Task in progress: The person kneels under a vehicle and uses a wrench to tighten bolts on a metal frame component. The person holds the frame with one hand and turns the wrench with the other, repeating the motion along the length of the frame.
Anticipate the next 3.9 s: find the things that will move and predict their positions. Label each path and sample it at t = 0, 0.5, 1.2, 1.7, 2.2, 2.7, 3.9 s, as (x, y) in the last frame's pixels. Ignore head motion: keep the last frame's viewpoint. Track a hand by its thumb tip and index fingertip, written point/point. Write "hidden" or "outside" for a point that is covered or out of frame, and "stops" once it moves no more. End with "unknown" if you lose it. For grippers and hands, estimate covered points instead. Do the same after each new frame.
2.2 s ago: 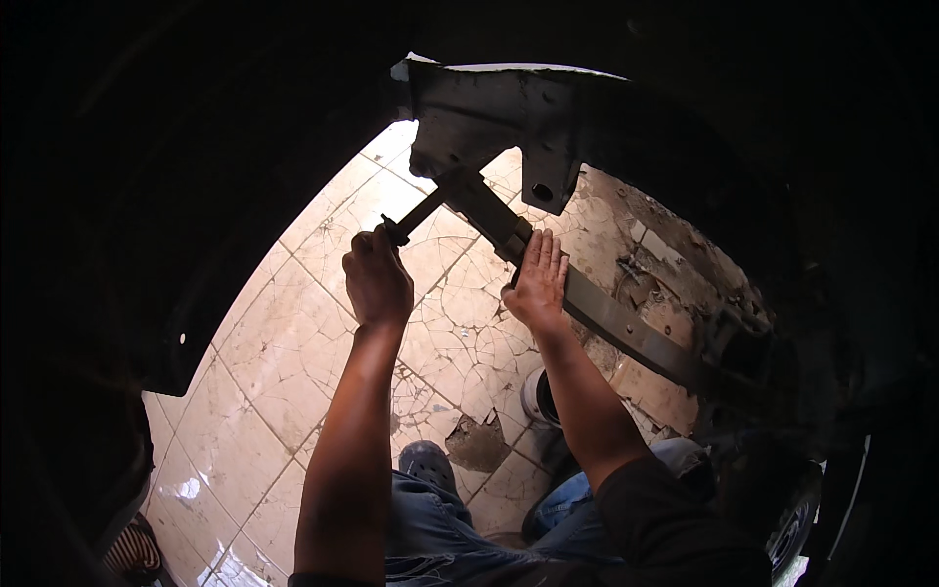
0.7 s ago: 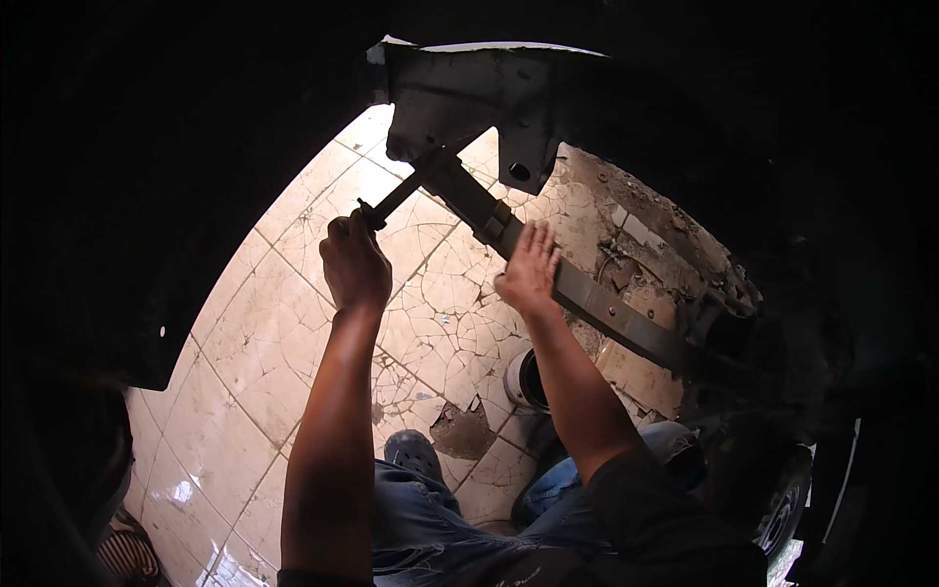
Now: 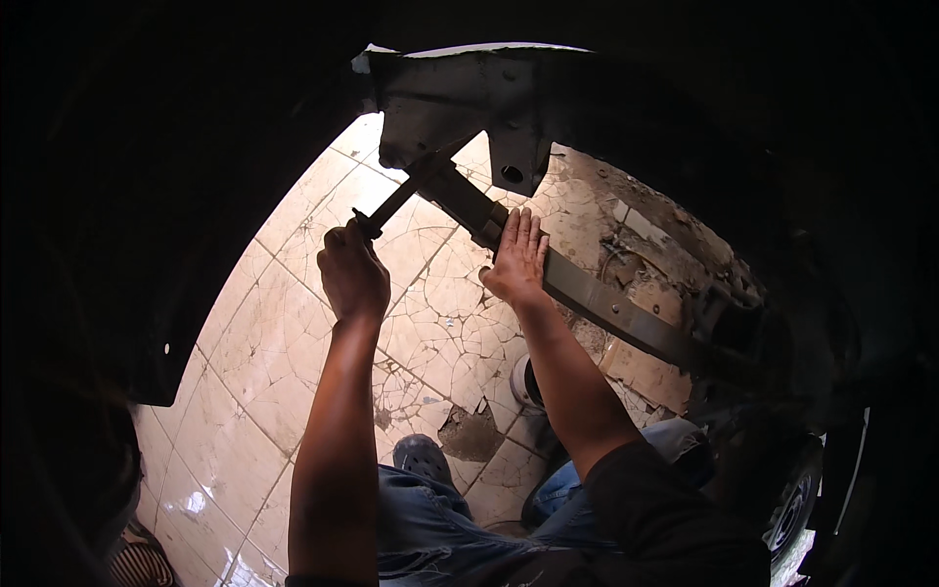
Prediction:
piece of sandpaper: (512, 239) (522, 256) (522, 251) (514, 252) (527, 266) (562, 278) (556, 277)
right hand: (493, 272)/(524, 213) (502, 279)/(539, 226) (496, 276)/(526, 221) (483, 283)/(520, 226) (503, 292)/(538, 238) (535, 296)/(567, 245) (531, 302)/(559, 248)

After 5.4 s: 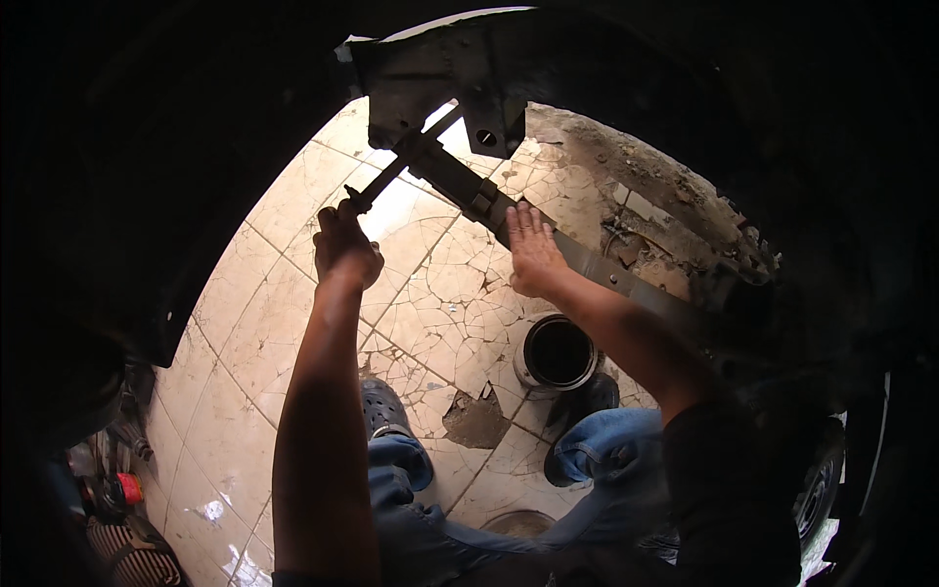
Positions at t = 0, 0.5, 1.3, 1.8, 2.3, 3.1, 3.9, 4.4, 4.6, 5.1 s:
piece of sandpaper: (522, 227) (556, 257) (562, 247) (533, 250) (514, 216) (558, 250) (574, 258) (567, 258) (560, 250) (575, 263)
left hand: (369, 242)/(353, 206) (353, 240)/(345, 213) (353, 217)/(351, 213) stops
right hand: (522, 266)/(520, 208) (550, 301)/(552, 239) (542, 289)/(550, 230) (518, 289)/(529, 229) (491, 256)/(509, 199) (542, 292)/(549, 231) (556, 300)/(564, 240) (555, 305)/(556, 242) (545, 296)/(550, 232) (559, 309)/(567, 244)

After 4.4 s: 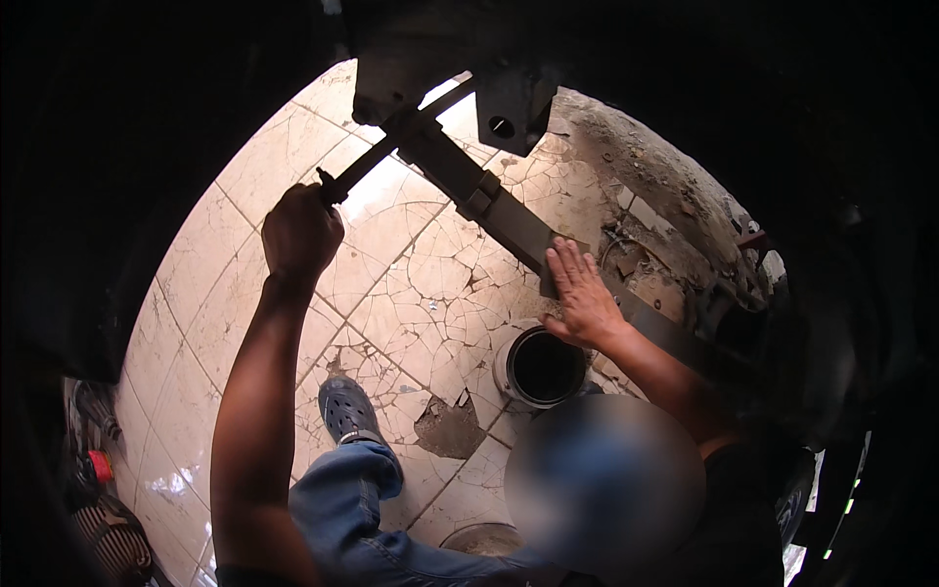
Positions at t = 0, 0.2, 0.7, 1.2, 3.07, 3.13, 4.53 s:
piece of sandpaper: (562, 267) (555, 257) (571, 272) (536, 246) (510, 232) (510, 242) (564, 256)
right hand: (543, 317)/(552, 249) (533, 306)/(546, 237) (547, 321)/(563, 251) (514, 296)/(531, 225) (479, 270)/(504, 205) (483, 284)/(505, 217) (525, 290)/(555, 227)

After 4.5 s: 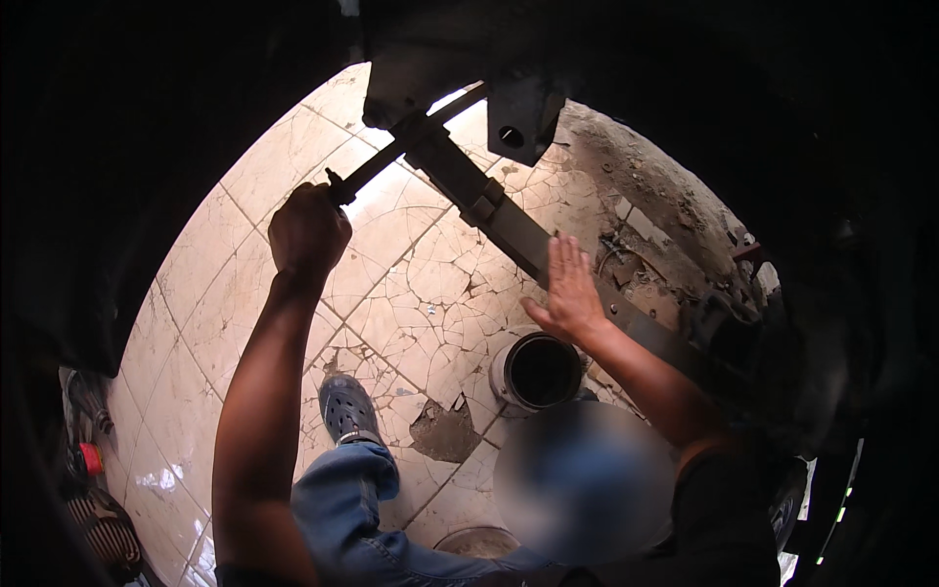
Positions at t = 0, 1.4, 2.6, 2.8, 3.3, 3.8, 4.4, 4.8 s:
piece of sandpaper: (562, 264) (541, 247) (558, 267) (531, 231) (542, 259) (556, 269) (552, 271) (522, 242)
left hand: (331, 205)/(329, 202) (329, 202)/(327, 204) (347, 264)/(342, 242) (325, 227)/(322, 222) (330, 245)/(335, 240) (347, 243)/(345, 255) (290, 190)/(287, 174) (332, 166)/(325, 155)
right hand: (523, 297)/(554, 236) (511, 282)/(540, 217) (530, 303)/(552, 239) (503, 269)/(529, 207) (516, 296)/(542, 231) (527, 307)/(549, 242) (525, 307)/(545, 243) (502, 280)/(521, 215)

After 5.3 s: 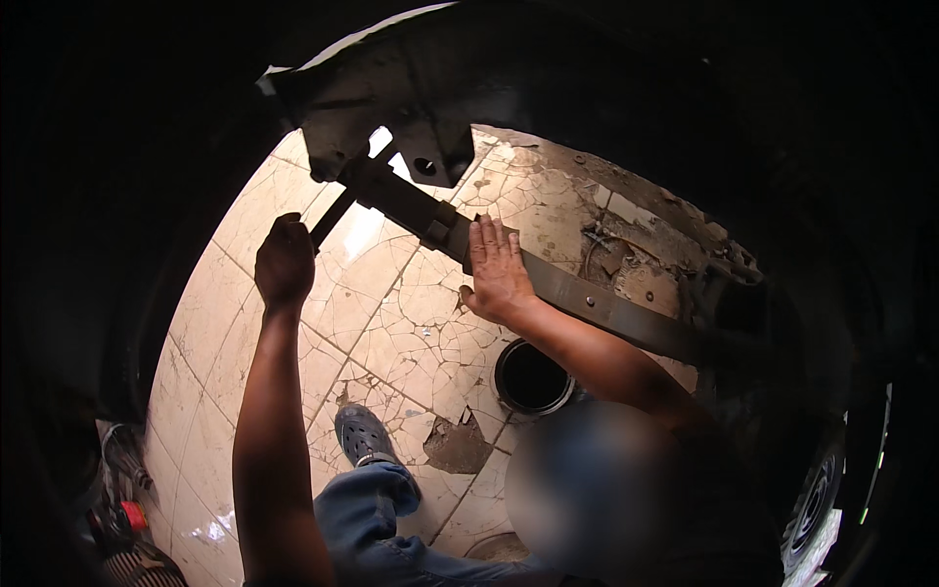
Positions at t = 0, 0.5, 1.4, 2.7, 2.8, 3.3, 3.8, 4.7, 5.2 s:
piece of sandpaper: (484, 248) (530, 279) (560, 296) (561, 287) (556, 285) (566, 283) (572, 288) (571, 298) (568, 314)
left hand: (295, 223)/(299, 217) (291, 225)/(298, 231) (294, 219)/(307, 231) (291, 219)/(306, 233) (291, 218)/(305, 237) (295, 221)/(305, 238) (294, 219)/(308, 239) (292, 222)/(304, 229) (289, 225)/(300, 229)
right hand: (469, 289)/(482, 226) (505, 316)/(525, 256) (534, 337)/(555, 273) (534, 325)/(556, 260) (527, 322)/(549, 258) (543, 328)/(559, 263) (545, 331)/(569, 268) (538, 343)/(565, 282) (539, 348)/(565, 288)

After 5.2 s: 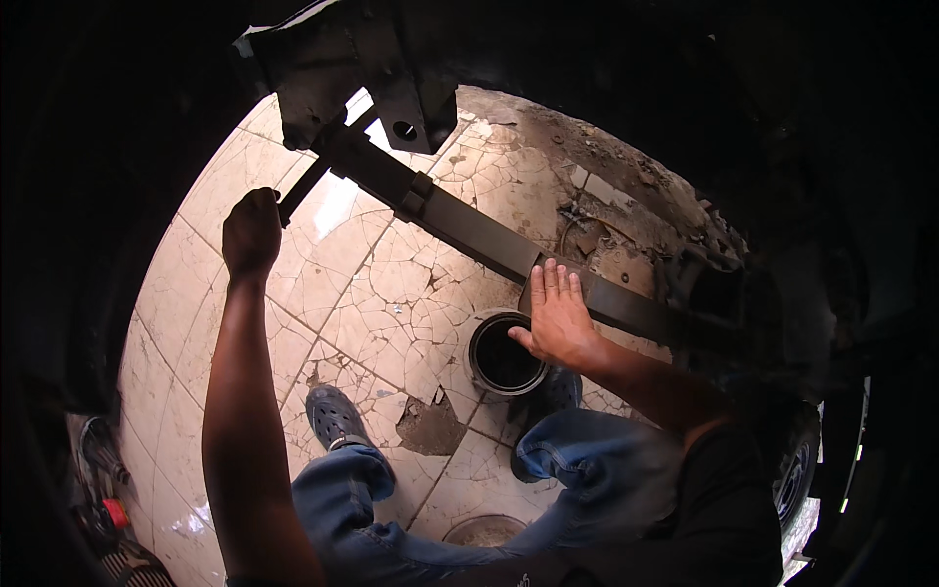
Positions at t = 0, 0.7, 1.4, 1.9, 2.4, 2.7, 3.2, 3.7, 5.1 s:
piece of sandpaper: (546, 289) (547, 280) (547, 271) (518, 256) (475, 233) (529, 255) (534, 263) (497, 244) (549, 265)
left hand: (261, 192)/(272, 197) (262, 191)/(274, 199) (279, 186)/(280, 200) (273, 191)/(281, 206) (271, 189)/(279, 204) (280, 188)/(283, 202) stops
right hand: (515, 323)/(543, 263) (522, 319)/(543, 256) (525, 312)/(539, 248) (500, 302)/(510, 233) (466, 281)/(475, 210) (506, 299)/(518, 231) (517, 304)/(519, 237) (486, 291)/(485, 221) (523, 306)/(531, 238)

